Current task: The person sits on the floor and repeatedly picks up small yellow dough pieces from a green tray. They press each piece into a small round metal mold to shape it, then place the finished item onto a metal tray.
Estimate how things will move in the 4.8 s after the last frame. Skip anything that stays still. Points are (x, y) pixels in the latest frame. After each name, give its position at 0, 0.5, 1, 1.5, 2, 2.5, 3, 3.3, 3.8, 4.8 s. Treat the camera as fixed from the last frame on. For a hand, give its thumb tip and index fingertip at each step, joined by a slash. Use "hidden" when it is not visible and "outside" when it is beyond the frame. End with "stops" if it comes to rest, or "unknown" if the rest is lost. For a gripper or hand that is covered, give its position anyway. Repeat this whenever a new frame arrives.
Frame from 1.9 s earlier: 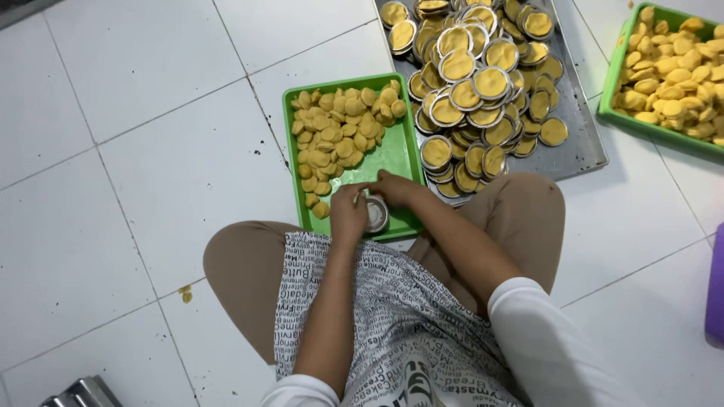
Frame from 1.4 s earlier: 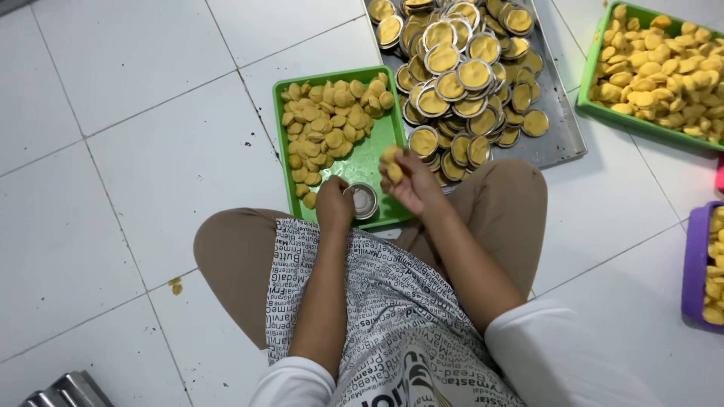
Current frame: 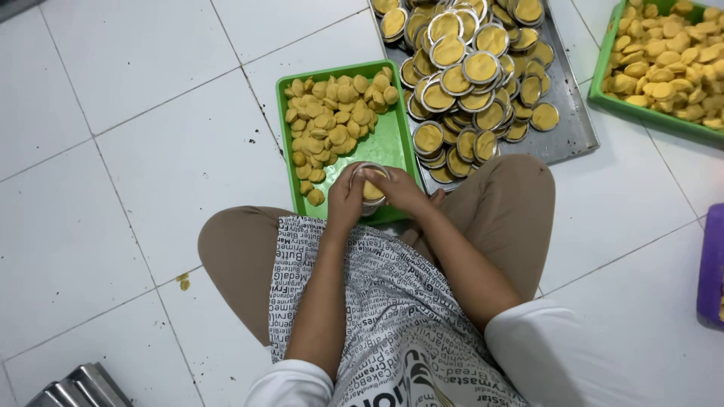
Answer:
small round metal mold: (371, 184) (370, 176) (370, 182) (378, 181) (481, 70) (481, 70) (481, 70) (481, 70) (481, 70) hidden
small round metal mold: hidden hidden hidden hidden (366, 199) (363, 180) (363, 171) (367, 177) (372, 171) (506, 50)
yellow dough piece: (372, 188) (371, 177) (372, 182) (378, 183) (481, 71) (481, 71) (481, 71) (481, 71) (481, 71) hidden
yellow dough piece: hidden hidden hidden hidden (444, 123) (365, 173) (362, 169) (368, 179) (371, 172) (506, 50)
left hand: (365, 170)/(372, 160) (367, 171)/(365, 161) (359, 168)/(363, 162) (365, 171)/(370, 162) (353, 189)/(355, 182) (355, 171)/(350, 177) (366, 167)/(357, 157) (362, 169)/(367, 159) (365, 166)/(360, 147) (353, 163)/(345, 151)
right hand: (363, 173)/(364, 178) (375, 160)/(368, 171) (369, 166)/(363, 179) (378, 159)/(377, 168) (443, 113)/(457, 109) (363, 180)/(367, 161) (365, 165)/(365, 170) (365, 163)/(364, 174) (368, 157)/(365, 159) (446, 120)/(452, 82)

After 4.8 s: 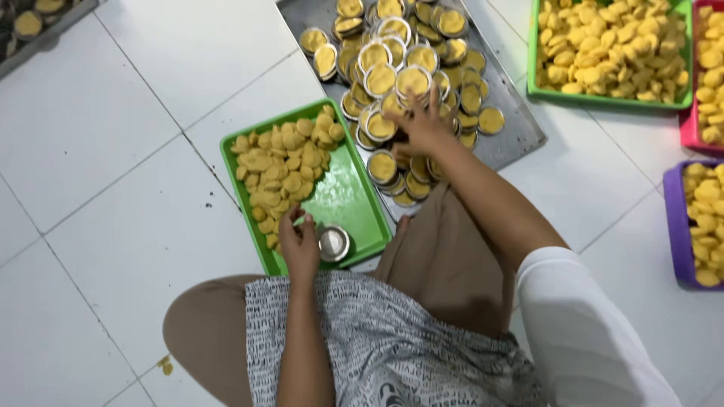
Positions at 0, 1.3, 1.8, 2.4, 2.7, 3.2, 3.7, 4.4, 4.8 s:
small round metal mold: (331, 243) (331, 243) (331, 243) (331, 243) (330, 237) (320, 230) (332, 217) (320, 215) (329, 216)
yellow dough piece: hidden hidden hidden hidden hidden (351, 191) (336, 209) (324, 211) (334, 215)
left hand: (307, 216)/(298, 205) (308, 215)/(304, 207) (316, 235)/(316, 223) (315, 233)/(312, 229) (315, 231)/(309, 231) (309, 230)/(304, 233) (324, 220)/(322, 216) (307, 214)/(308, 206) (315, 216)/(311, 204)
right hand: (392, 150)/(390, 112) (382, 136)/(397, 126) (330, 154)/(325, 131) (321, 150)/(322, 138) (337, 196)/(337, 179) (335, 209)/(336, 195) (323, 226)/(333, 207) (316, 209)/(317, 217) (317, 206)/(320, 210)

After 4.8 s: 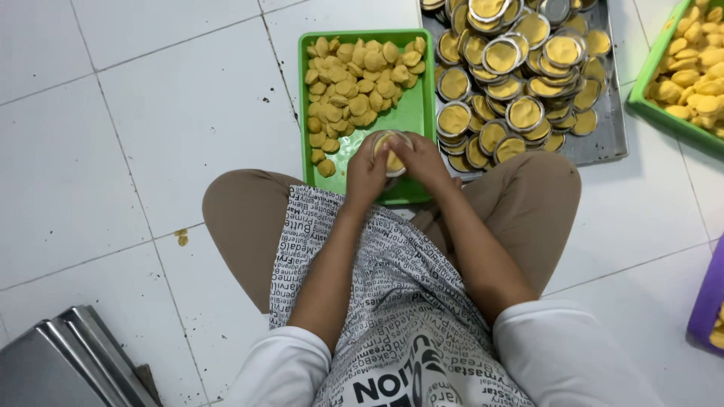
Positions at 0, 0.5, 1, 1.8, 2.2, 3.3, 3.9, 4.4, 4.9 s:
small round metal mold: (390, 154) (397, 159) (508, 73) stops
small round metal mold: hidden hidden (379, 172) (385, 149) (390, 153) (529, 43) stops
yellow dough piece: (391, 156) (397, 160) (508, 73) stops
yellow dough piece: hidden hidden (429, 132) (386, 150) (389, 156) (529, 43) stops
left hand: (390, 144)/(388, 131) (401, 153)/(398, 132) (373, 160)/(375, 152) (382, 137)/(385, 137) (387, 138)/(390, 131) (350, 133)/(344, 119) (355, 126)/(348, 114) (363, 132)/(364, 122) (368, 161)/(371, 153)
right hand: (392, 136)/(389, 142) (409, 135)/(406, 147) (436, 130)/(441, 120) (380, 142)/(383, 139) (390, 139)/(391, 145) (390, 92)/(396, 78) (390, 91)/(396, 79) (393, 99)/(397, 96) (416, 87)/(405, 87)

